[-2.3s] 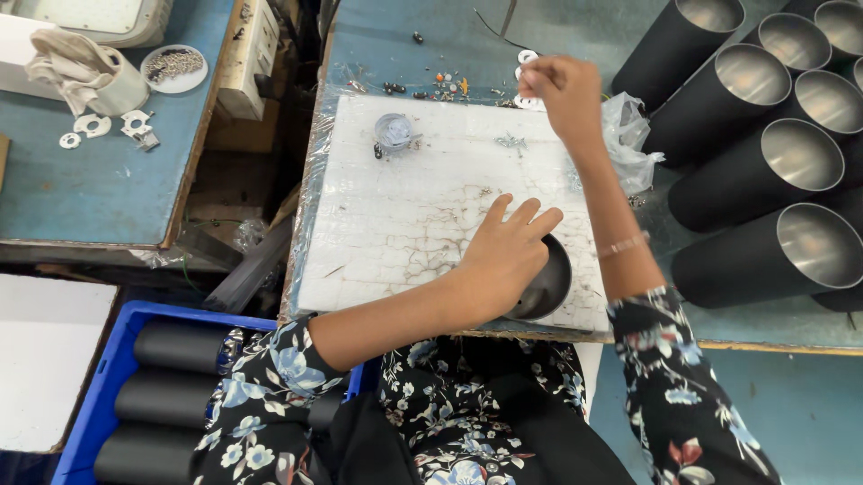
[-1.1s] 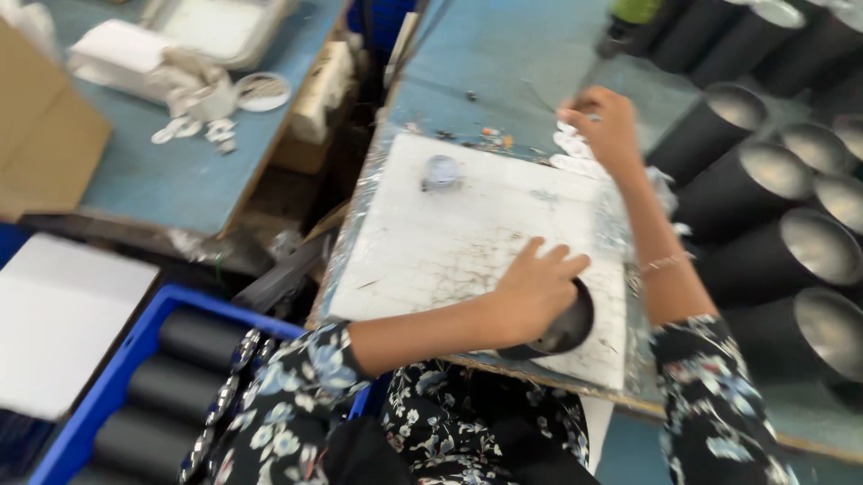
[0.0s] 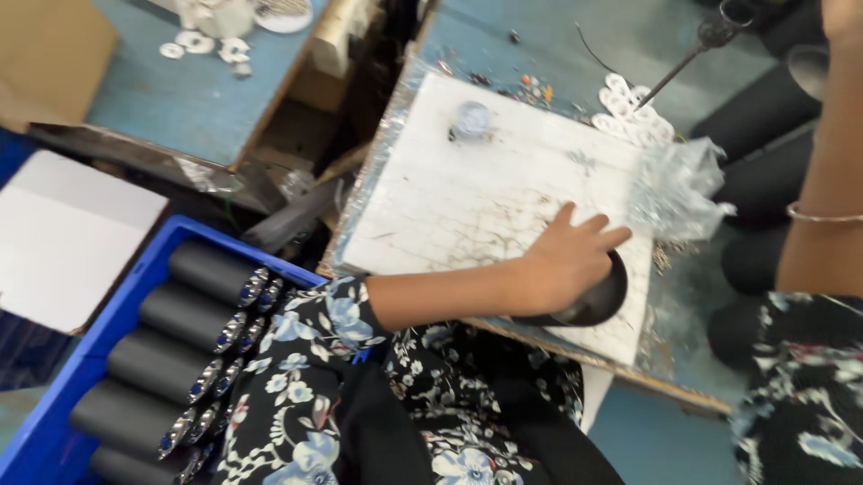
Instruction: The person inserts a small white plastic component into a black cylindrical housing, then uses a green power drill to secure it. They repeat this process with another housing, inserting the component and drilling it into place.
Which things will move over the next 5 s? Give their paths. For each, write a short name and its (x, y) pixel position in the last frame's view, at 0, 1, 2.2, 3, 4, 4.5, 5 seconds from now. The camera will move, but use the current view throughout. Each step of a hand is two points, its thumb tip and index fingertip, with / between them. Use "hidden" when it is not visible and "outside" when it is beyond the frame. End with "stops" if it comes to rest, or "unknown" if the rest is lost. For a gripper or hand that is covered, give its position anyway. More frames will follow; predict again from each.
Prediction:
green electric screwdriver: (735, 16) (756, 283) (727, 285) (778, 248) (772, 225) (749, 223) (779, 198)
black cylindrical housing: (591, 291) (593, 296) (590, 297) (567, 268) stops
left hand: (575, 293)/(577, 277) (585, 276)/(580, 274) (591, 276)/(586, 275) (519, 204)/(513, 190) (541, 248)/(523, 228) (549, 255)/(527, 236) (567, 262)/(551, 220)
right hand: (829, 153)/(810, 155) outside/(806, 251) (806, 313)/(727, 265) outside outside/(838, 213) outside/(823, 188) outside/(832, 167)

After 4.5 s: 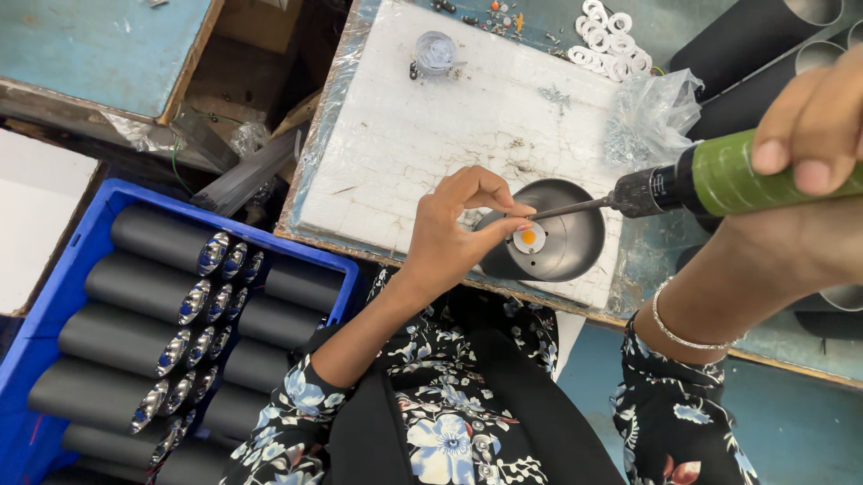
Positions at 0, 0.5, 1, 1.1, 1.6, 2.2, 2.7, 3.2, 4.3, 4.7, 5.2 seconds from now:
green electric screwdriver: (742, 175) (776, 147) (757, 118) (756, 118) (744, 118) (744, 122) (720, 57) (757, 117) (633, 69) (654, 41) (747, 46)
black cylindrical housing: (546, 232) (546, 232) (549, 235) (550, 236) (551, 237) (554, 238) (495, 248) (516, 239) (512, 233) (512, 224) (547, 210)
left hand: (525, 222)/(500, 203) (544, 228)/(526, 183) (564, 315)/(519, 181) (567, 309)/(520, 183) (569, 299)/(527, 183) (571, 300)/(529, 183) (529, 292)/(489, 200) (543, 276)/(523, 181) (549, 265)/(518, 170) (550, 264)/(516, 161) (574, 253)/(535, 146)
right hand: outside/(826, 131) outside/(842, 106) outside/(731, 120) outside/(727, 122) outside/(698, 120) outside/(697, 128) (787, 143)/(651, 86) (784, 133)/(727, 65) (592, 115)/(662, 21) (599, 90)/outside (634, 59)/(650, 54)

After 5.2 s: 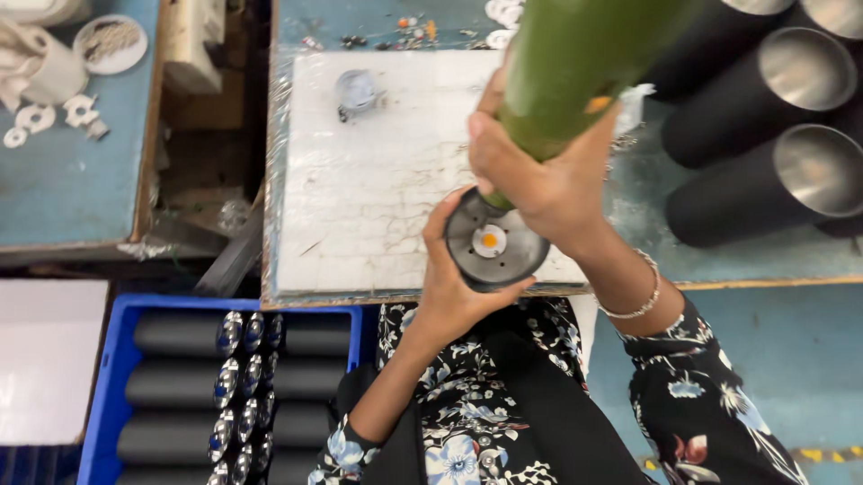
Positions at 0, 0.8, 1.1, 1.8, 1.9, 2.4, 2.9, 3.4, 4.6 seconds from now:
green electric screwdriver: (573, 74) (568, 97) (592, 114) (570, 111) (575, 106) (567, 115) (631, 76) (639, 88) (628, 109)
black cylindrical housing: (496, 242) (506, 246) (505, 248) (509, 248) (509, 247) (509, 247) (508, 251) (504, 236) (512, 251)
left hand: (531, 281)/(453, 194) (536, 288)/(461, 203) (534, 291)/(463, 206) (538, 292)/(468, 207) (539, 292)/(469, 206) (538, 291)/(468, 205) (497, 303)/(505, 191) (486, 246)/(477, 231) (499, 219)/(493, 223)
right hand: (471, 120)/(485, 110) (496, 101)/(524, 87) (731, 106)/(576, 98) (700, 121)/(543, 113) (717, 108)/(543, 120) (697, 107)/(533, 114) (811, 22)/(632, 84) (804, 79)/(625, 94) (782, 101)/(615, 109)

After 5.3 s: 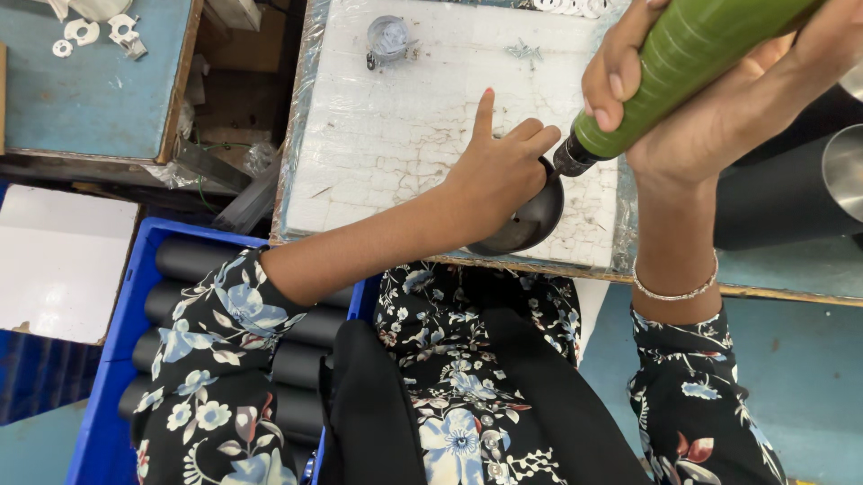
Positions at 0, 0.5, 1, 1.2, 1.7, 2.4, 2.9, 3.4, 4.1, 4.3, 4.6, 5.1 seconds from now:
green electric screwdriver: (677, 61) (681, 69) (698, 71) (688, 69) (701, 66) (690, 65) (689, 62) (695, 65) (684, 71) stops
left hand: (517, 183)/(516, 187) (511, 209)/(521, 187) (474, 161)/(454, 152) (500, 227)/(486, 211) (496, 213)/(492, 205) (519, 217)/(500, 205) (488, 208)/(478, 200) (497, 203)/(484, 198) (501, 204)/(484, 194) (500, 195)/(487, 193) (500, 212)/(487, 195) (497, 200)/(492, 196)
right hand: (844, 73)/(655, 64) (846, 75)/(659, 70) outside/(666, 67) outside/(662, 64) outside/(673, 50) outside/(666, 68) outside/(668, 65) outside/(666, 70) outside/(651, 72) outside/(650, 76) (861, 80)/(645, 71) (839, 75)/(640, 63)

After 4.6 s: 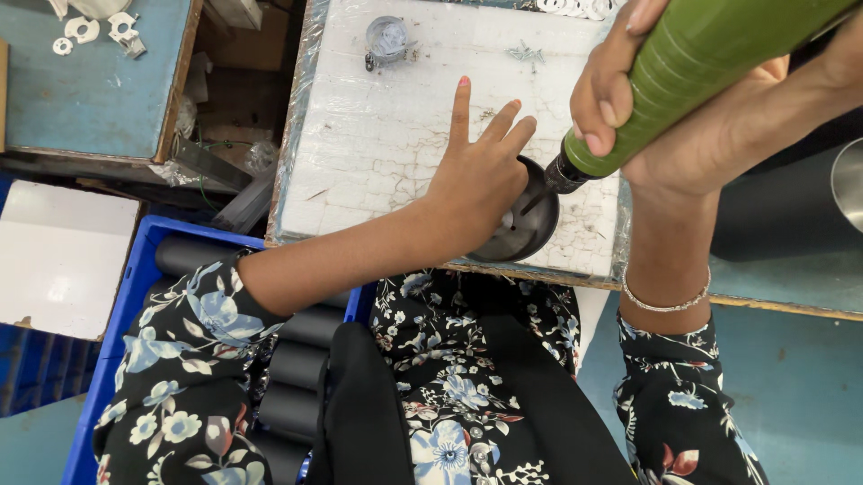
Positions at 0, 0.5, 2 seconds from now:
left hand: (499, 213)/(485, 196) (495, 201)/(489, 197) (477, 196)/(472, 193)
right hand: outside/(640, 70) (840, 78)/(635, 62) outside/(654, 86)

